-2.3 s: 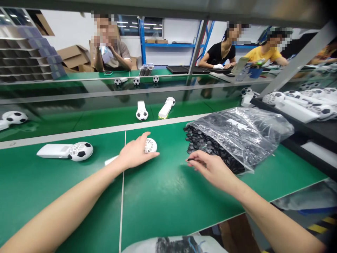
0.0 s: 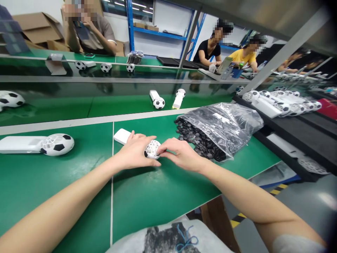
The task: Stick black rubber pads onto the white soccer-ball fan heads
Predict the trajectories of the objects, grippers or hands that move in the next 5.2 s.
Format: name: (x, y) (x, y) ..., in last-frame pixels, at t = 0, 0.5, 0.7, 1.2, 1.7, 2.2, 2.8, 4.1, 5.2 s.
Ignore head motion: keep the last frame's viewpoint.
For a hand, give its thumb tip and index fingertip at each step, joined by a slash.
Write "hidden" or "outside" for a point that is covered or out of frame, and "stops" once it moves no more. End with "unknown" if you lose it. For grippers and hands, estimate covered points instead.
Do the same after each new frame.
white soccer-ball fan: (143, 145) (142, 144) (144, 144) (154, 140) (149, 141) (146, 140) (149, 138) (149, 140) (137, 123)
black rubber pad: hidden hidden hidden hidden (178, 143) (156, 154) (154, 153) hidden hidden
left hand: (160, 166)/(156, 138) (160, 159)/(156, 145) (155, 164)/(158, 143) (151, 160)/(161, 143) (146, 160)/(158, 141) (156, 163)/(160, 142) (155, 158)/(159, 145) (140, 152)/(152, 138) (95, 133)/(86, 112)
right hand: (161, 155)/(158, 156) (156, 155)/(152, 139) (165, 147)/(164, 138) (183, 150)/(181, 148) (183, 148)/(179, 149) (158, 155)/(158, 154) (153, 156)/(158, 152) (155, 147)/(153, 148) (150, 127)/(150, 120)

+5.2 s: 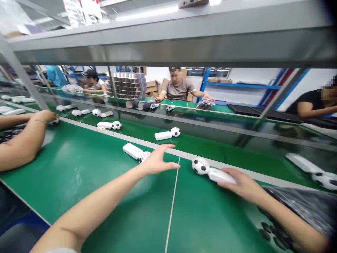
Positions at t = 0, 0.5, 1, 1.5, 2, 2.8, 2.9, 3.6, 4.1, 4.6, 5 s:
white soccer-ball fan: (212, 172) (225, 153) (325, 179) stops
white soccer-ball fan with blue center: (138, 153) (144, 157) (169, 164) (180, 194) (186, 203) (189, 204) (189, 206) (188, 203) (189, 204) (187, 203) (191, 189)
black rubber pad: hidden hidden hidden (267, 215) (242, 211) (212, 202) (211, 203) (208, 197) (209, 198) (206, 198) hidden
left hand: (179, 166)/(174, 146) (156, 169)/(152, 155) (177, 172)/(178, 159) (202, 196)/(197, 180) (210, 199)/(199, 175) (205, 199)/(211, 183) (206, 199)/(211, 184) (207, 197)/(212, 180) (205, 196)/(210, 180) (208, 205)/(207, 178) (191, 198)/(204, 179)
right hand: (220, 181)/(219, 171) (231, 165)/(233, 158) (284, 224)/(273, 216) (273, 220)/(262, 213) (245, 214)/(240, 211) (215, 206)/(217, 207) (215, 206)/(218, 208) (211, 201)/(214, 181) (211, 200)/(211, 181) (210, 202)/(211, 183) (283, 232)/(279, 233)

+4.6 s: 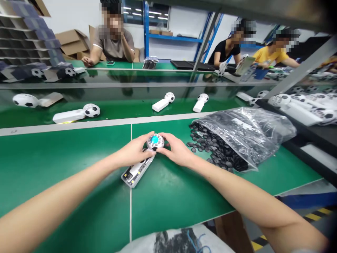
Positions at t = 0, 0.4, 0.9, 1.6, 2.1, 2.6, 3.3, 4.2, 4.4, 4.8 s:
white soccer-ball fan with blue center: (143, 160) (146, 148) (148, 147) (145, 145) (146, 144) (146, 144) (146, 143) (145, 142) (146, 144) (147, 140)
black rubber pad: hidden hidden hidden (178, 150) (164, 149) (161, 148) (161, 148) (159, 144) (161, 148) (152, 148)
left hand: (156, 153)/(155, 133) (144, 155)/(152, 135) (145, 152)/(157, 135) (142, 150)/(154, 136) (161, 155)/(157, 132) (161, 151)/(158, 135) (162, 149)/(158, 134) (162, 147)/(157, 134) (161, 151)/(157, 134) (143, 142)/(156, 134)
right hand: (158, 150)/(157, 136) (200, 143)/(199, 145) (195, 151)/(195, 150) (181, 151)/(177, 152) (166, 149)/(166, 150) (163, 149)/(164, 148) (162, 147)/(158, 134) (161, 144)/(156, 134) (161, 148)/(157, 135) (200, 140)/(198, 142)

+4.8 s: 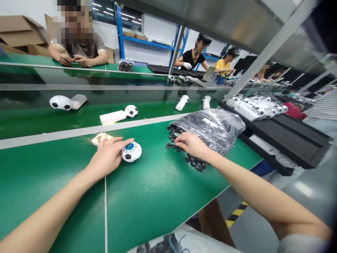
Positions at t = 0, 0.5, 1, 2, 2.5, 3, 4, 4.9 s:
white soccer-ball fan: (68, 103) (68, 103) (68, 103) (68, 103) (68, 103) (68, 103) (68, 103) (137, 96)
black rubber pad: hidden (167, 144) (157, 147) (138, 160) (138, 160) (138, 159) (137, 162) hidden
left hand: (118, 151)/(132, 140) (116, 155)/(131, 141) (126, 162)/(132, 141) (140, 165)/(139, 151) (138, 164)/(139, 152) (138, 162)/(140, 150) (137, 165)/(138, 152) (141, 104)/(138, 96)
right hand: (176, 142)/(175, 143) (169, 143)/(167, 145) (160, 147)/(158, 148) (139, 161)/(141, 160) (138, 162)/(139, 150) (139, 161)/(140, 148) (135, 165)/(138, 154) (182, 145)/(176, 145)

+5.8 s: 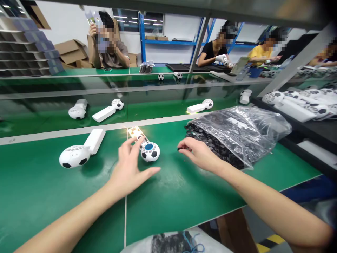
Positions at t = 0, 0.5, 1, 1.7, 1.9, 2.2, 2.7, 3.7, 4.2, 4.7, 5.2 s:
black rubber pad: (180, 149) (155, 159) (149, 160) (150, 161) (149, 160) (149, 161) (148, 159) (149, 160) (148, 156) stops
left hand: (155, 166)/(144, 138) (140, 168)/(153, 149) (152, 164)/(152, 148) (150, 164)/(152, 149) (149, 163)/(150, 148) (149, 164)/(149, 148) (148, 161)/(148, 148) (150, 163)/(148, 149) (149, 159)/(147, 147) stops
right hand: (181, 150)/(179, 150) (158, 162)/(155, 162) (151, 160)/(151, 160) (151, 164)/(146, 141) (150, 162)/(144, 146) (150, 160)/(147, 154) (149, 158)/(151, 156) (150, 161)/(149, 148) stops

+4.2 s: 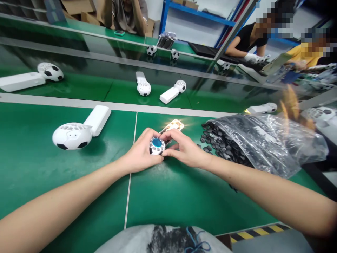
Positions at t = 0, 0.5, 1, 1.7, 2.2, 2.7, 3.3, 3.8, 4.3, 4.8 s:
white soccer-ball fan with blue center: (163, 139) (164, 140) (165, 140) (163, 142) (163, 139) (132, 122) (120, 115) stops
white soccer-ball fan: (143, 84) (143, 84) (143, 84) (143, 84) (143, 84) (143, 84) (190, 85) (197, 97) (204, 93) (195, 163)
black rubber pad: hidden hidden hidden hidden hidden (209, 156) (220, 167) (219, 167) (218, 161) (214, 176)
left hand: (161, 156)/(161, 141) (162, 160)/(162, 143) (160, 157)/(162, 143) (160, 156)/(164, 141) (159, 158)/(162, 139) (132, 135)/(129, 122) (189, 99)/(196, 86) (191, 110)/(198, 97) (206, 99)/(204, 94) (184, 166)/(192, 142)
right hand: (162, 154)/(161, 141) (162, 158)/(162, 142) (163, 157)/(162, 142) (162, 156)/(161, 142) (163, 153)/(160, 149) (212, 157)/(211, 160) (226, 169)/(221, 168) (225, 168)/(219, 167) (224, 162)/(217, 162) (218, 178)/(215, 177)

